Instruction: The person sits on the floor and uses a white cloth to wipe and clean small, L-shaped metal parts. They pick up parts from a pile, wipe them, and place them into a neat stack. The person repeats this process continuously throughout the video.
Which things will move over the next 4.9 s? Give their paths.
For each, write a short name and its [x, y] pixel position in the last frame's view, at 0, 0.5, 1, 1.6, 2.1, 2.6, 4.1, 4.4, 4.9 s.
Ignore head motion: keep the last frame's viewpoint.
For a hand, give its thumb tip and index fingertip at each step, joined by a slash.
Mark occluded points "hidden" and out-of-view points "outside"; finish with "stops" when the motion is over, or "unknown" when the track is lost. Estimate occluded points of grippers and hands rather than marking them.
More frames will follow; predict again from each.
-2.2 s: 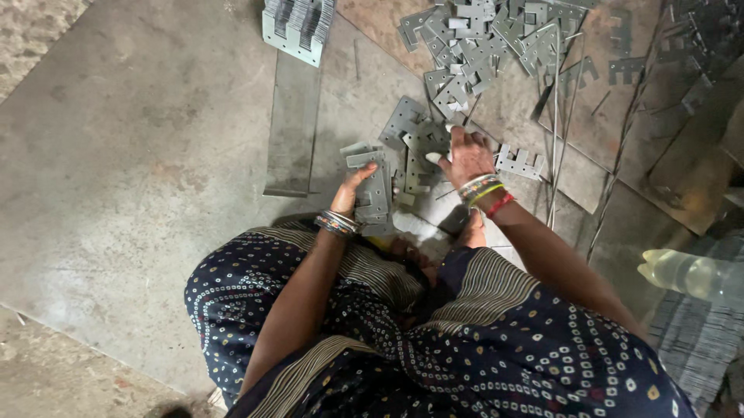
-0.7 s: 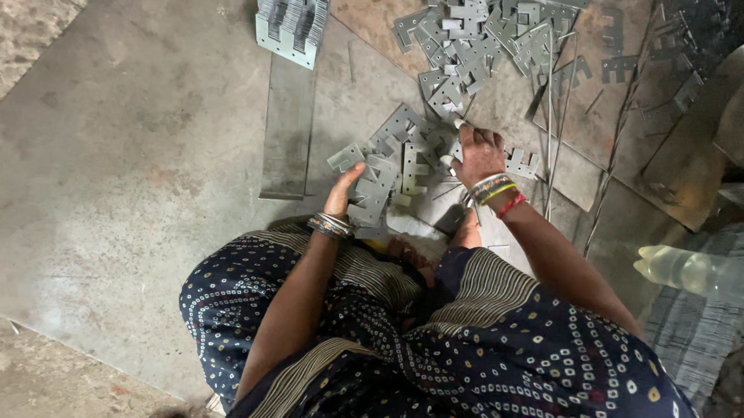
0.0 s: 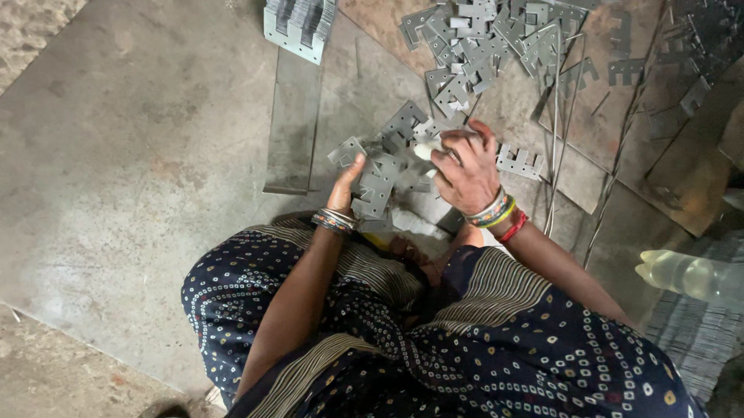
stack of notched metal plates: [374, 186] [369, 185] [372, 177] [362, 180] [373, 187] [362, 182] stops
shiny notched metal plate: [521, 164] [521, 164] [513, 162] [507, 161] [371, 189] hidden hidden hidden hidden
dark notched metal plate: [402, 123] [402, 123] [402, 123] [402, 123] [402, 123] [402, 123] [366, 169] hidden hidden
grey notched metal plate: [409, 172] [372, 188] hidden hidden hidden hidden hidden hidden hidden
olive-grey notched metal plate: hidden [403, 189] [403, 189] [403, 189] [403, 189] [403, 189] [403, 189] [403, 189] [422, 183]
grey notched metal plate: hidden hidden hidden hidden hidden hidden [454, 145] [450, 145] [411, 158]
left hand: [359, 162]/[376, 164] [360, 158]/[377, 164] [361, 163]/[367, 159] [342, 157]/[357, 150] [358, 164]/[378, 168] [350, 163]/[362, 162] [341, 163]/[358, 161] [342, 167]/[358, 164] [347, 172]/[357, 169]
right hand: [444, 170]/[438, 154] [439, 166]/[423, 160] [478, 145]/[472, 128] [522, 173]/[524, 154] [454, 169]/[454, 142] [456, 152]/[460, 132] [462, 154]/[457, 126] [456, 158]/[457, 132] [436, 160]/[431, 137]

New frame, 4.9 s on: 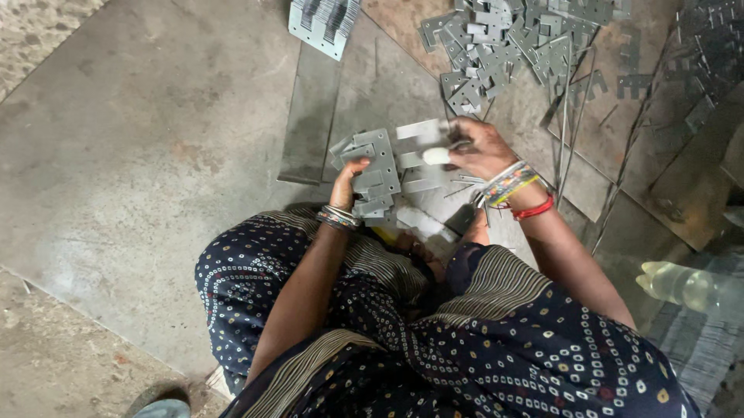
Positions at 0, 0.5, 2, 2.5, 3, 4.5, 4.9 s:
stack of notched metal plates: [374, 172] [372, 178] [378, 177] [383, 177] [416, 150] [429, 162] [433, 168]
olive-grey notched metal plate: [433, 180] [449, 175] hidden hidden hidden hidden hidden
grey notched metal plate: [424, 154] [375, 174] hidden hidden hidden hidden hidden
grey notched metal plate: hidden hidden [456, 161] [396, 169] hidden hidden hidden
left hand: [360, 165]/[370, 163] [355, 163]/[381, 162] [362, 162]/[385, 165] [368, 168]/[378, 164] [422, 169]/[413, 128] [398, 123]/[409, 115] [403, 132]/[410, 121]
right hand: [449, 158]/[445, 135] [450, 195]/[451, 168] [475, 161]/[464, 148] [413, 183]/[415, 143] [429, 181]/[467, 129] [428, 187]/[462, 127] [424, 193]/[456, 136]

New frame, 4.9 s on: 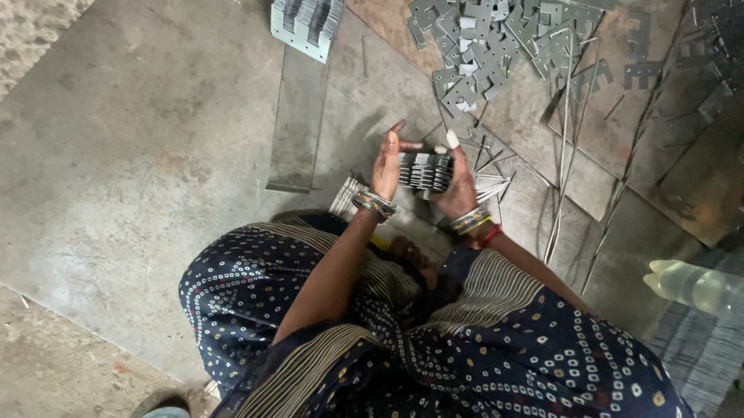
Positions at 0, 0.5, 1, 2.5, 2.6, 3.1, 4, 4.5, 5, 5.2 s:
stack of notched metal plates: [424, 171] [426, 166] [428, 170] [338, 105] [313, 105] [303, 52] stops
bent metal rod rake: [567, 144] [567, 144] [567, 144] [567, 144] [567, 144] [567, 144] [601, 166] [541, 155] [543, 140] [558, 153]
pile of loose notched metal plates: [493, 44] [493, 44] [493, 44] [493, 44] [493, 44] [493, 44] [493, 44] outside [504, 1] [495, 0]
left hand: [390, 135]/[400, 121] [390, 137]/[404, 123] [400, 143]/[409, 128] [350, 131]/[328, 97] [316, 133]/[308, 93] [299, 84]/[307, 4] [376, 201]/[365, 167] [383, 211]/[374, 181] stops
right hand: [415, 196]/[447, 137] [415, 199]/[440, 144] [421, 196]/[453, 141] [503, 166]/[497, 155] [509, 165]/[495, 157] [519, 175]/[525, 160] [575, 200]/[592, 186] [518, 216]/[532, 192] [525, 193]/[538, 167] [537, 197]/[548, 178]

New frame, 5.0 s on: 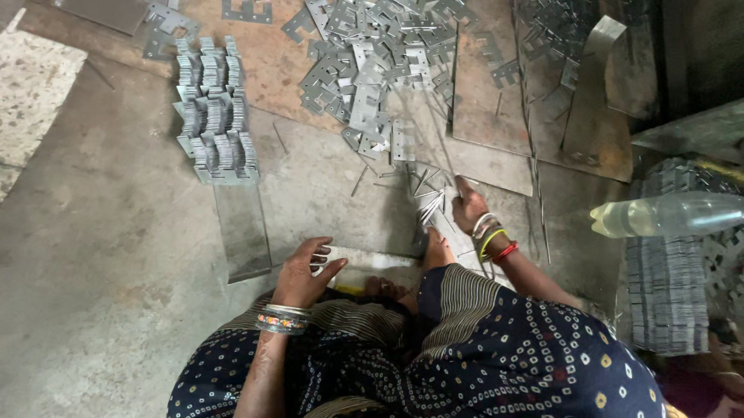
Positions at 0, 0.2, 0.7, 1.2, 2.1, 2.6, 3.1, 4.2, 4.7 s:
bent metal rod rake: [446, 151] [466, 156] [441, 152] [443, 161] [495, 124] [455, 104] [499, 101] [341, 42] [387, 144]
pile of loose notched metal plates: [374, 60] [369, 62] [369, 62] [365, 68] [365, 60] [365, 60] [365, 60] [344, 93] [345, 117]
left hand: [345, 262]/[329, 239] [341, 263]/[325, 241] [344, 263]/[329, 241] [345, 262]/[331, 240] [335, 259]/[319, 241] [336, 247]/[322, 234] [335, 249]/[320, 236] [322, 244]/[311, 237] [334, 241]/[323, 232]
right hand: [461, 197]/[461, 173] [473, 196]/[475, 177] [458, 200]/[458, 178] [461, 209]/[459, 188] [488, 141]/[492, 128] [441, 142]/[453, 127] [483, 129]/[493, 118] [358, 76]/[364, 54] [445, 210]/[438, 190]

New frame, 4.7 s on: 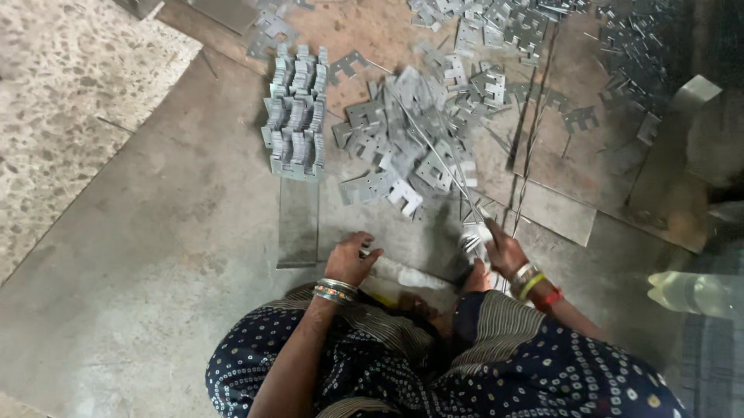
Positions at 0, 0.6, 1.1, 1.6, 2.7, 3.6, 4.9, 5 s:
stack of notched metal plates: hidden hidden hidden hidden hidden [350, 236] [354, 246] [359, 249]
bent metal rod rake: [448, 168] [524, 141] [535, 201] [543, 174] stops
shiny notched metal plate: hidden [476, 225] [476, 225] [475, 232] [470, 229] [351, 235] hidden hidden
pile of loose notched metal plates: [413, 137] [424, 157] stops
left hand: [380, 252]/[370, 240] [380, 259]/[371, 244] [364, 213]/[369, 198] [362, 244]/[362, 216] [350, 225]/[358, 209] [355, 222]/[352, 219] [341, 228]/[352, 226] [352, 231]/[359, 231]
right hand: [492, 244]/[488, 222] [510, 193]/[521, 175] [531, 268]/[545, 246] [496, 234]/[482, 218] [490, 238]/[480, 229] [416, 245]/[422, 219] [434, 196]/[426, 175] [461, 177]/[448, 159]

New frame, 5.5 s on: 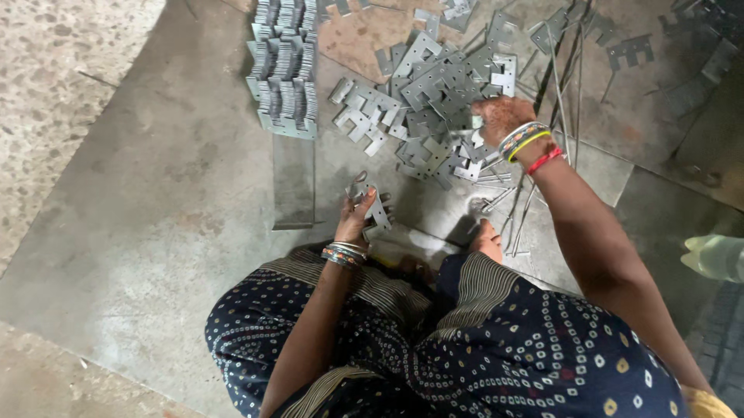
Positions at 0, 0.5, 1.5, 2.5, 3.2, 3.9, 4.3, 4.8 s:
stack of notched metal plates: [371, 203] [382, 205] [394, 203] [387, 210] [388, 208] [390, 204] [383, 209] [381, 197]
shiny notched metal plate: [503, 75] [503, 75] [495, 113] hidden hidden hidden hidden hidden
left hand: [371, 192]/[366, 188] [381, 191]/[382, 186] [402, 201]/[399, 190] [394, 202]/[390, 191] [370, 181]/[397, 189] [363, 176]/[395, 186] [367, 183]/[394, 187] [377, 186]/[390, 186]
right hand: [481, 132]/[474, 117] [504, 116]/[507, 90] [492, 131]/[506, 115] [469, 136]/[485, 118] [452, 171]/[443, 167] [461, 164]/[445, 148] [472, 157]/[466, 136] [488, 176]/[469, 161]

